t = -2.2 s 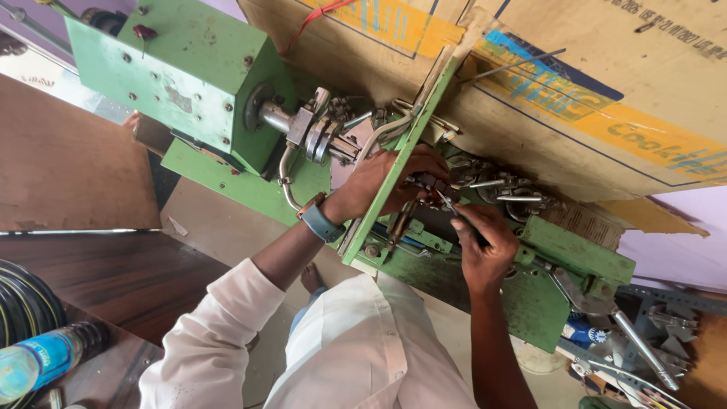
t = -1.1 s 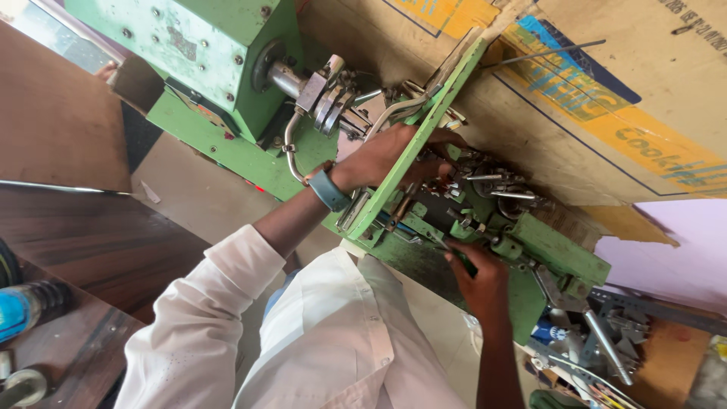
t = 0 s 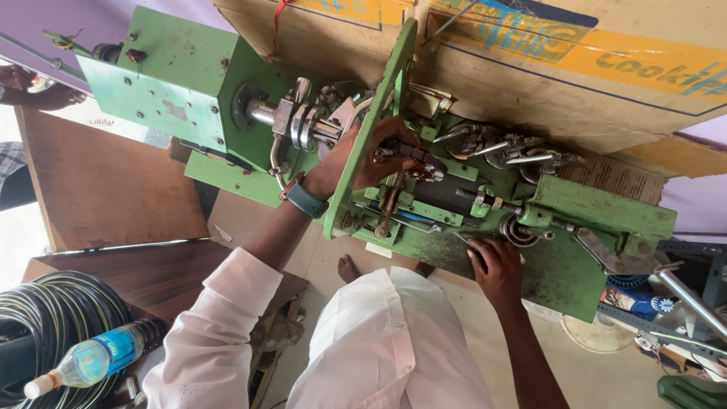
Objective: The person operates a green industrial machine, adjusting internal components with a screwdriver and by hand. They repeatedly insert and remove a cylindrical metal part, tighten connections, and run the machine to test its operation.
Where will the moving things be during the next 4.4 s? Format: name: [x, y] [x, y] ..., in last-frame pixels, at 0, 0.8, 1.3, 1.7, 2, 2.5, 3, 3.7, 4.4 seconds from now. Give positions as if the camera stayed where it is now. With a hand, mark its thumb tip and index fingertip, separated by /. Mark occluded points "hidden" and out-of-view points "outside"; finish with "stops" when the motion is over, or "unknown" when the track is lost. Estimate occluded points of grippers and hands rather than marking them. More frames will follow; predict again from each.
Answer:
metal winding head with white round base: [338, 127] [338, 127] [336, 131] [363, 107] [346, 132] [325, 281] [442, 281] [442, 264] [430, 260]
left hand: [412, 167]/[412, 143] [258, 191]/[259, 185] [353, 144]/[356, 115] [382, 104]/[392, 95] [349, 134]/[359, 117] [328, 307]/[322, 257] [433, 296]/[400, 237] [448, 268]/[453, 240] [425, 271]/[435, 244]
right hand: [470, 252]/[473, 240] [512, 239]/[512, 232] [531, 236]/[532, 229] [489, 270]/[493, 262] [463, 309]/[463, 302] [414, 297]/[402, 271] [441, 288]/[446, 253] [495, 243]/[493, 230] [477, 271]/[475, 260]

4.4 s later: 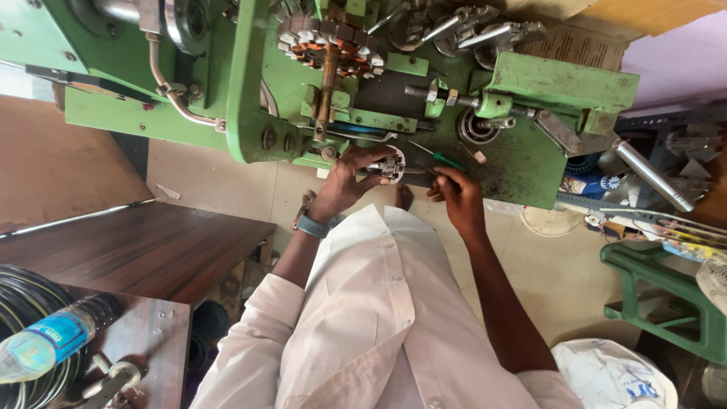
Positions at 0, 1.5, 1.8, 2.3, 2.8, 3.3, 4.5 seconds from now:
thin metal hex key: [425, 170] [416, 171] [416, 169] [418, 165] [417, 166] [419, 184] [478, 154]
right hand: [438, 176]/[435, 165] [429, 177]/[423, 166] [430, 179]/[432, 190] [440, 165]/[426, 156] [436, 163]/[424, 176] [441, 185]/[434, 188] [490, 166]/[482, 155]

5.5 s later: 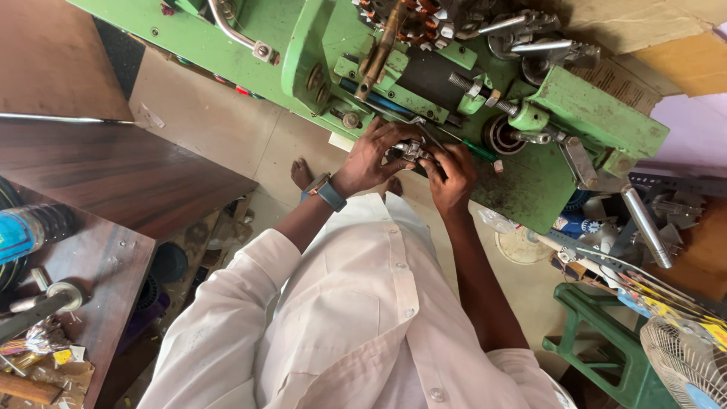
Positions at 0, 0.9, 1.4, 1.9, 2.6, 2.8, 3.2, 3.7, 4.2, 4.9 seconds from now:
thin metal hex key: [429, 135] [430, 140] [447, 132] [435, 169] [432, 164] [429, 164] [446, 170] [426, 169] [427, 168] [424, 175]
right hand: [420, 157]/[431, 149] [423, 164]/[433, 154] [471, 148]/[462, 137] [465, 184]/[461, 179] [446, 174]/[450, 166] [444, 172]/[451, 169] [459, 179]/[458, 174] [436, 188]/[440, 179] [437, 185]/[441, 176] [439, 182]/[438, 184]

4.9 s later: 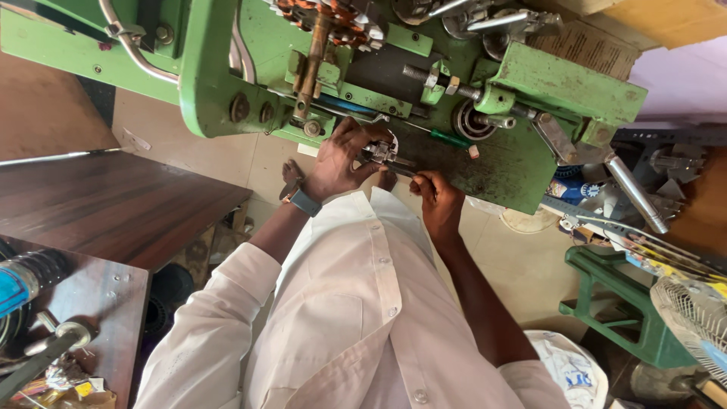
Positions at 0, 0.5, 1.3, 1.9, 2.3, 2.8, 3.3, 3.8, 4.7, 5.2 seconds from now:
metal winding head with white round base: [379, 149] [388, 150] [403, 160] [387, 154] [379, 157] [376, 156] [385, 156] [388, 152] [456, 139] outside
thin metal hex key: [402, 168] [420, 163] [432, 176] [465, 158] [409, 163] [407, 160] [416, 159] [438, 144] stops
left hand: [382, 169]/[386, 136] [398, 171]/[396, 137] [403, 177]/[398, 140] [389, 179]/[393, 142] [381, 175]/[386, 142] [378, 175]/[383, 142] [387, 178]/[391, 142] [388, 167]/[397, 133] [427, 169]/[420, 114] [151, 138]/[191, 115]
right hand: [418, 174]/[418, 175] [437, 166]/[430, 177] [446, 180]/[434, 184] [480, 174]/[475, 167] [425, 173]/[428, 163] [421, 166]/[427, 159] [431, 164]/[430, 171] [457, 156]/[453, 151] [508, 171]/[444, 97] unknown

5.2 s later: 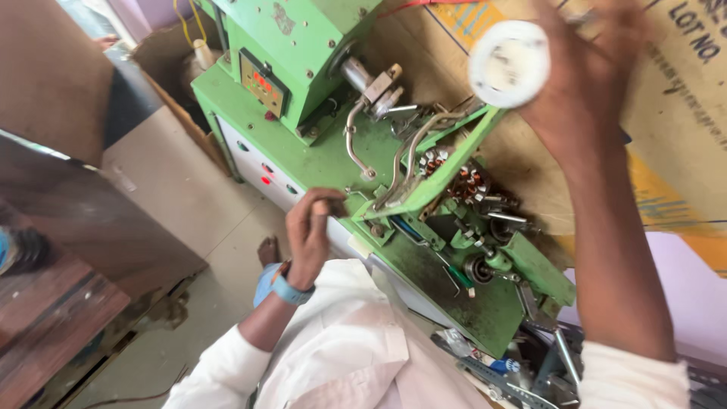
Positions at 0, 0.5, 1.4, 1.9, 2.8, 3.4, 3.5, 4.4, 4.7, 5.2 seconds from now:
metal winding head with white round base: [523, 59] [428, 94] [398, 111] [401, 127] [406, 120] stops
copper-wound stator on shaft: [457, 176] [457, 176] [457, 176] [442, 187] [452, 165] [452, 161] [450, 162] [443, 151] stops
chrome lever handle: [567, 356] [567, 356] [567, 356] [567, 356] [567, 356] [567, 356] [567, 356] [567, 356] [567, 356] [527, 373]
left hand: [325, 199]/[343, 196] [279, 194]/[289, 202] [328, 173]/[334, 185] [370, 159]/[374, 148] [440, 171]/[436, 151] [426, 174]/[434, 162] [419, 185]/[426, 168] [379, 167]/[394, 170] [356, 144]/[388, 143] [339, 137]/[374, 131]
right hand: [508, 72]/[534, 14] [431, 128]/[429, 96] [510, 139]/[517, 121] [470, 211]/[481, 199] [456, 179]/[479, 155] [451, 175]/[473, 158] [449, 177]/[471, 161] [560, 242]/[561, 236] [576, 390]/[561, 399] outside

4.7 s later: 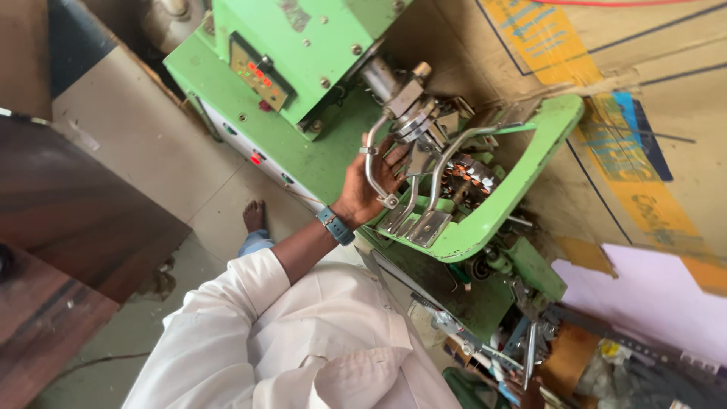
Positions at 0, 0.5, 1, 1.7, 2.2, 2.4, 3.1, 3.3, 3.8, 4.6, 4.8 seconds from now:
curved metal flyer arm: [369, 150] [369, 150] [369, 150] [360, 154] [427, 133] [450, 66] [365, 137] [365, 148] [369, 143] [367, 135] [367, 135]
chrome lever handle: [530, 354] [508, 351] [512, 350] [519, 337] [519, 337] [519, 337] [519, 337] [519, 337] hidden hidden hidden
left hand: [365, 141]/[398, 133] [348, 136]/[387, 127] [344, 136]/[382, 125] [393, 103]/[398, 94] [368, 96]/[378, 89] [371, 141]/[371, 108] [393, 183]/[383, 183] [388, 221]/[388, 205] [387, 213]/[394, 204] [219, 135]/[184, 116] [223, 143]/[184, 118]
right hand: [547, 364]/[532, 368] [510, 380]/[488, 377] [524, 365]/[498, 366] [516, 218]/[535, 206] [451, 172]/[461, 152] [448, 174]/[463, 151] [460, 171]/[466, 149] [460, 169]/[466, 147] [451, 176]/[453, 158] [455, 166]/[455, 161] [452, 165]/[453, 159]

